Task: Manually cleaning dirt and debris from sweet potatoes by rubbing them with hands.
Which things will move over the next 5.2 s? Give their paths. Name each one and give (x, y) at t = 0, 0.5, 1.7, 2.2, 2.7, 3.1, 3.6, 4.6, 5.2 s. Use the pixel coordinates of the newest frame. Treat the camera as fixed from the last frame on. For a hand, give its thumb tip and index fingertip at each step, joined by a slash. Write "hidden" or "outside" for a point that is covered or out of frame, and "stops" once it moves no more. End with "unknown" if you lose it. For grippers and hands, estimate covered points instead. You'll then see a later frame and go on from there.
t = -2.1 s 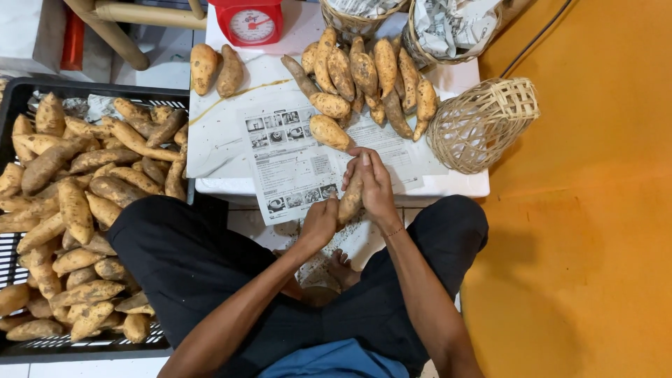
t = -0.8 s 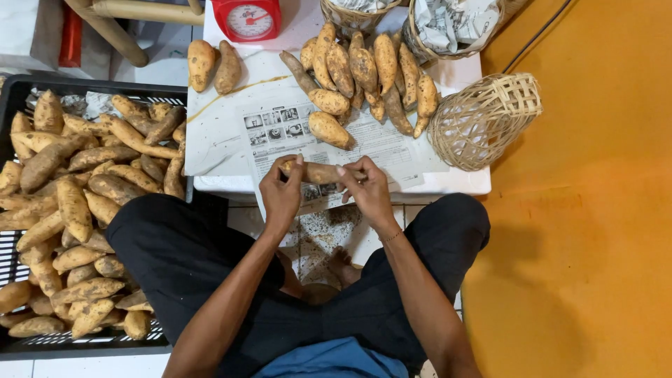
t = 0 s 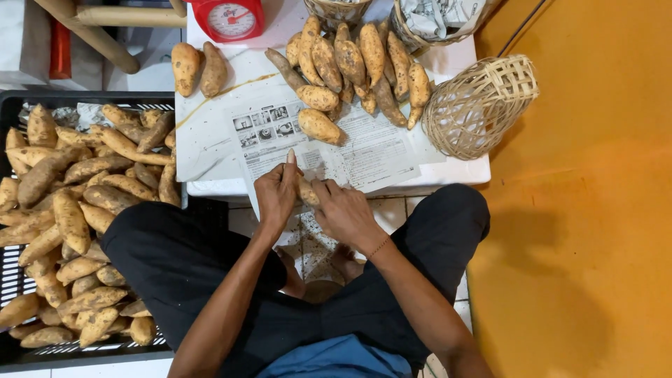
long brown sweet potato: (309, 192) (346, 162) (332, 178) (344, 191) (307, 200) (290, 196) (261, 103) (228, 76) (228, 76)
tapered yellow-orange sweet potato: (372, 51) (372, 51) (372, 51) (372, 51) (372, 51) (372, 51) (372, 51) (372, 51) (386, 52)
left hand: (291, 158)/(303, 179) (267, 155)/(285, 190) (327, 181)/(336, 190) (341, 196)/(333, 189) (267, 154)/(283, 193) (241, 154)/(261, 180) (229, 156)/(230, 158) (270, 167)/(267, 160) (279, 173)/(277, 165)
right hand: (321, 209)/(315, 182) (370, 150)/(334, 175) (339, 165)/(330, 152) (357, 155)/(351, 172) (322, 182)/(327, 188) (305, 212)/(311, 198) (263, 112)/(269, 125) (293, 69)/(292, 61) (372, 45)/(380, 35)

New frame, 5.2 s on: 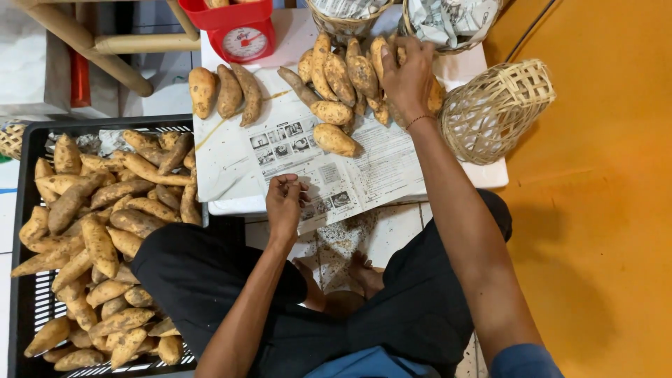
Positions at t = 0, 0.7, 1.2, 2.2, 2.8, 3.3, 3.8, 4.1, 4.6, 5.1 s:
tapered yellow-orange sweet potato: (402, 60) (370, 119) (343, 183) (339, 188) (347, 197) (347, 198) (349, 207) (341, 197) (342, 207) (344, 213)
left hand: (298, 186)/(296, 178) (313, 182)/(320, 181) (329, 191)/(340, 193) (319, 187)/(336, 184) (335, 196)/(346, 197) (314, 177)/(348, 200) (332, 192)/(351, 207) (302, 182)/(344, 196) (332, 189)/(352, 209) (334, 192)/(350, 221)
right hand: (388, 54)/(396, 43) (375, 111)/(387, 89) (324, 205)/(343, 154) (322, 203)/(339, 162) (369, 162)/(368, 150) (330, 209)/(345, 177) (357, 169)/(349, 190) (325, 207)/(338, 177) (345, 181)/(340, 184) (353, 175)/(345, 194)

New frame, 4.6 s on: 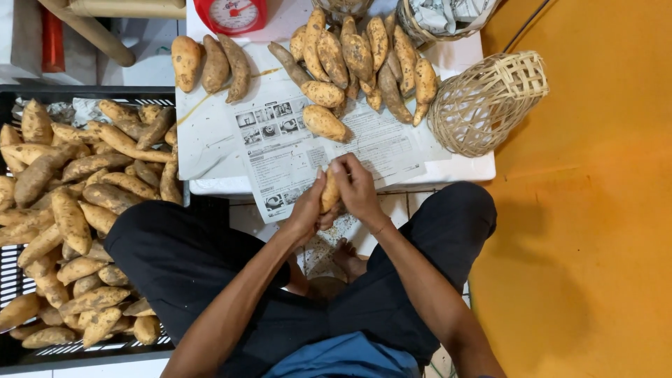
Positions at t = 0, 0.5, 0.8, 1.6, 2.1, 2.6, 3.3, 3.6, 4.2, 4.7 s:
tapered yellow-orange sweet potato: (331, 190) (332, 196) (327, 186) (330, 188) (330, 182) (344, 184) (335, 181) (329, 181) (317, 185) (335, 174)
left hand: (322, 171)/(341, 194) (323, 175)/(338, 205) (312, 176)/(329, 191) (319, 177)/(327, 188) (319, 171)/(334, 197) (332, 184)/(340, 207) (317, 171)/(318, 207) (302, 162)/(307, 195) (300, 159)/(299, 178) (276, 159)/(270, 135)
right hand: (335, 164)/(330, 167) (343, 158)/(335, 178) (313, 187)/(325, 169) (332, 169)/(333, 172) (325, 173)/(325, 161) (344, 160)/(345, 167) (345, 159)/(346, 162) (350, 156)/(337, 166) (323, 198)/(314, 175) (347, 182)/(334, 168)

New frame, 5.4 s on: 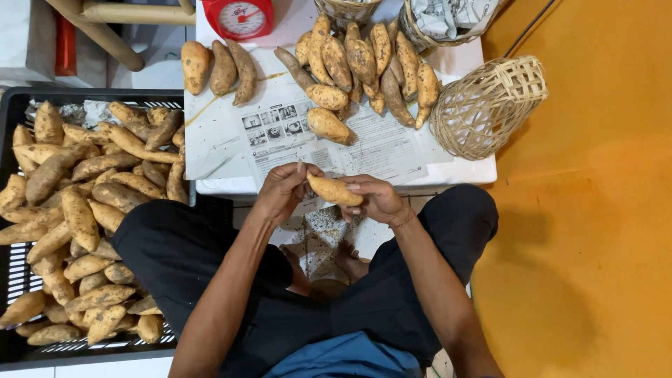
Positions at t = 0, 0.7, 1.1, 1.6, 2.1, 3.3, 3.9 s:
tapered yellow-orange sweet potato: (334, 190) (337, 170) (334, 171) (338, 190) (337, 176) (338, 191) (341, 178)
left hand: (304, 161)/(316, 169) (308, 158)/(293, 153) (321, 168)/(335, 175) (331, 179)/(342, 190) (335, 194)/(329, 176) (330, 177)/(342, 196) (326, 171)/(340, 191)
right hand: (352, 187)/(327, 189) (342, 177)/(334, 166) (328, 182)/(341, 159) (348, 158)/(351, 173) (320, 180)/(338, 164) (343, 158)/(341, 183) (327, 172)/(338, 168)

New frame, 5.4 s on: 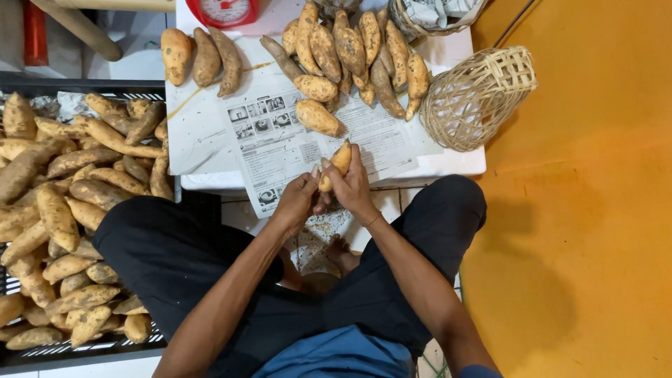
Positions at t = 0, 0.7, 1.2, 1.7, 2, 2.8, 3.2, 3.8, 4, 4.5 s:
left hand: (314, 168)/(322, 184) (330, 183)/(336, 185) (330, 179)/(325, 168) (328, 178)/(321, 165) (329, 178)/(323, 167) (316, 171)/(329, 180) (325, 176)/(326, 172) (330, 181)/(326, 170) (328, 175)/(326, 169) (306, 164)/(323, 176)
right hand: (320, 162)/(332, 158) (358, 141)/(348, 162) (353, 139)/(347, 136) (351, 141)/(346, 144) (356, 142)/(351, 151) (349, 142)/(343, 141) (358, 141)/(351, 150) (356, 141)/(355, 150) (376, 137)/(366, 153) (345, 148)/(355, 146)

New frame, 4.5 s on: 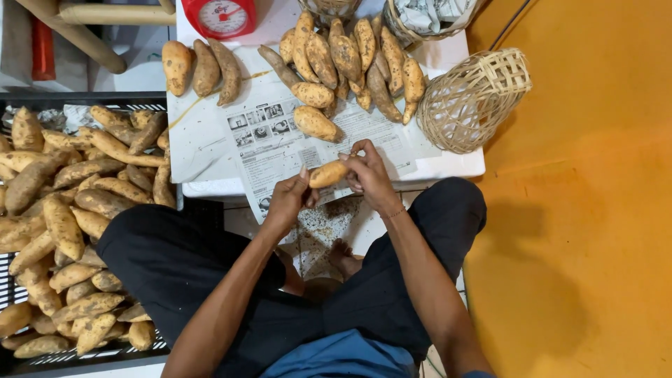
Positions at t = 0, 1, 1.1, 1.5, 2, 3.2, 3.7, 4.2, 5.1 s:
tapered yellow-orange sweet potato: (329, 173) (329, 169) (334, 170) (336, 180) (336, 184) (331, 170) (330, 188) (326, 177) (325, 182)
left hand: (304, 169)/(322, 181) (319, 180)/(330, 169) (326, 183)/(329, 168) (340, 197)/(337, 181) (336, 200)/(326, 189) (319, 178)/(329, 197) (329, 186)/(337, 191) (308, 174)/(321, 189) (309, 178)/(321, 206)
right hand: (343, 153)/(353, 151) (314, 171)/(324, 155) (321, 168)/(329, 165) (352, 146)/(334, 170) (348, 154)/(337, 176) (329, 168)/(325, 151) (336, 155)/(332, 176) (313, 174)/(323, 163) (309, 179)/(321, 169)

